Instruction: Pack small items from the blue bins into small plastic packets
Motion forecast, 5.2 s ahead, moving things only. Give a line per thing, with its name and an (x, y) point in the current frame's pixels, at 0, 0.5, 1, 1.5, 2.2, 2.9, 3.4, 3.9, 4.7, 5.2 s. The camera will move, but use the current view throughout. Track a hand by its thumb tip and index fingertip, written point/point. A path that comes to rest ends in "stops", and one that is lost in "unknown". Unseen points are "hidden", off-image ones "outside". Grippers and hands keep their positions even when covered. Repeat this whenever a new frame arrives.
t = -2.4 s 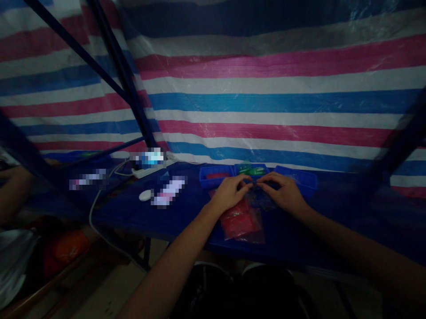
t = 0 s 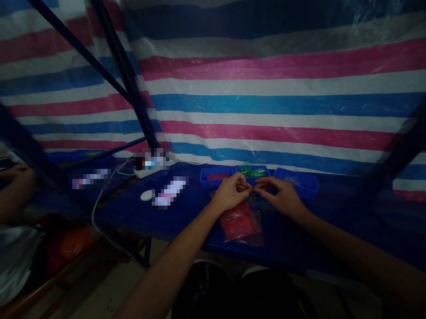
small clear plastic packet: (253, 189) (254, 187) (272, 162) (294, 165) (291, 168) hidden hidden hidden hidden hidden
small clear plastic packet: hidden hidden hidden (253, 200) (245, 186) (245, 184) (252, 187) (256, 186) (256, 186) (256, 183)
left hand: (251, 193)/(246, 187) (251, 189)/(247, 186) (249, 194)/(250, 191) (251, 198)/(254, 194) (244, 186)/(248, 174) (244, 182)/(247, 179) (251, 188)/(253, 179) (257, 189)/(255, 181) (254, 189)/(257, 186) (249, 185)/(250, 178)
right hand: (258, 191)/(256, 183) (260, 188)/(259, 182) (280, 168)/(275, 160) (297, 167)/(295, 163) (295, 171)/(288, 164) (295, 168)/(291, 158) (259, 195)/(256, 184) (259, 192)/(262, 185) (260, 191)/(258, 186) (264, 184)/(264, 181)

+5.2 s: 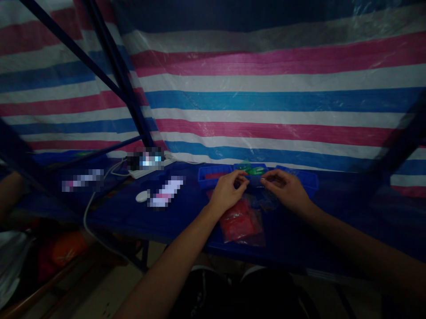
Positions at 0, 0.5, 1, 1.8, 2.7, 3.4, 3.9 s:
small clear plastic packet: (256, 181) (283, 177) hidden hidden hidden hidden hidden
small clear plastic packet: hidden hidden (259, 205) (257, 190) stops
left hand: (249, 183)/(250, 176) (249, 190)/(248, 191) (250, 193)/(250, 193) (256, 193)/(256, 192) (256, 188)/(257, 189) (256, 191)/(257, 192) (256, 188)/(255, 189)
right hand: (264, 182)/(264, 178) (282, 178)/(280, 175) (271, 213)/(262, 208) (263, 193)/(259, 187) (261, 190)/(261, 181) (262, 189)/(260, 181) (261, 190)/(261, 186)

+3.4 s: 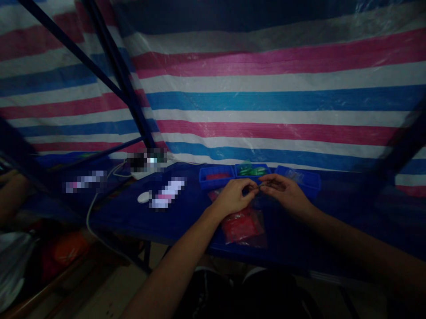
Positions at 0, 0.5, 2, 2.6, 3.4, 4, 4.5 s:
red translucent zip bag: (249, 227) (249, 227) (249, 227) (249, 227) (250, 225) (272, 207) (260, 191)
left hand: (257, 192)/(259, 192) (257, 188)/(257, 190) (256, 185)/(258, 188) (251, 191)/(248, 193) (247, 190)/(248, 193) (250, 183)/(251, 188) (256, 188)/(258, 183)

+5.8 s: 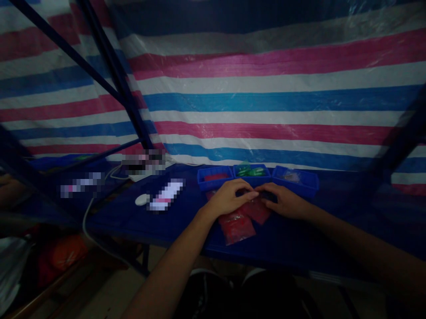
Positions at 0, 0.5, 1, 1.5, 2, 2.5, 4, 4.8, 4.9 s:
red translucent zip bag: (257, 209) (257, 208) (258, 197) (256, 188) stops
left hand: (257, 197)/(258, 194) (250, 200)/(254, 189) (253, 192)/(255, 185) (252, 188)/(250, 177) (251, 184)/(249, 171) (250, 186)/(248, 173) (253, 189)/(255, 188) stops
right hand: (266, 202)/(254, 193) (268, 200)/(255, 191) (265, 192)/(261, 183) (266, 183)/(266, 180) (263, 189)/(260, 184) (263, 188)/(261, 184) (260, 191)/(262, 175) (267, 181)/(266, 177) (267, 182)/(268, 171)

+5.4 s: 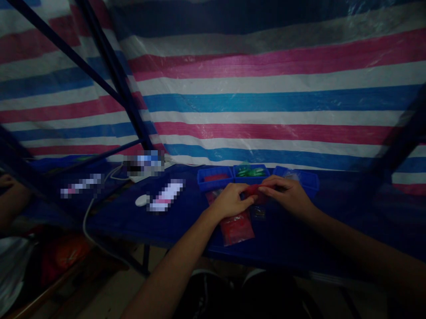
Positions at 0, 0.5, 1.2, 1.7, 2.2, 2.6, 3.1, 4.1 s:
red translucent zip bag: (256, 193) (257, 184) (226, 160) (219, 165) (216, 168) (214, 174) (216, 178) (216, 178)
left hand: (256, 197)/(257, 198) (253, 187)/(251, 176) (224, 168)/(219, 161) (220, 169)/(212, 155) (226, 170)/(217, 166) (226, 173)/(217, 176) (224, 176)/(219, 180) (253, 194)/(257, 188)
right hand: (263, 190)/(261, 191) (270, 178)/(271, 181) (271, 175)/(270, 184) (270, 176)/(267, 186) (268, 178)/(266, 188) (267, 179)/(265, 190) (259, 205)/(249, 198) (260, 199)/(252, 197)

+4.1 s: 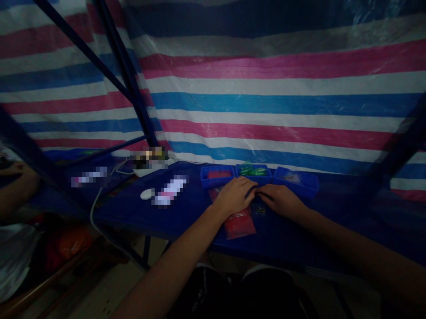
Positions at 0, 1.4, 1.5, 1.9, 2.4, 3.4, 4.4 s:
small clear plastic packet: (257, 192) (256, 182) (257, 182) (258, 183) (254, 190) (255, 184) (253, 190)
left hand: (254, 192)/(259, 186) (256, 187)/(257, 178) (257, 187)/(257, 179) (259, 188)/(257, 188) (255, 186)/(257, 186) (254, 183)/(257, 178) (252, 186)/(257, 185)
right hand: (260, 196)/(253, 195) (260, 187)/(260, 181) (261, 186)/(261, 180) (262, 186)/(261, 180) (260, 193)/(258, 187) (262, 188)/(259, 184) (259, 195)/(259, 191)

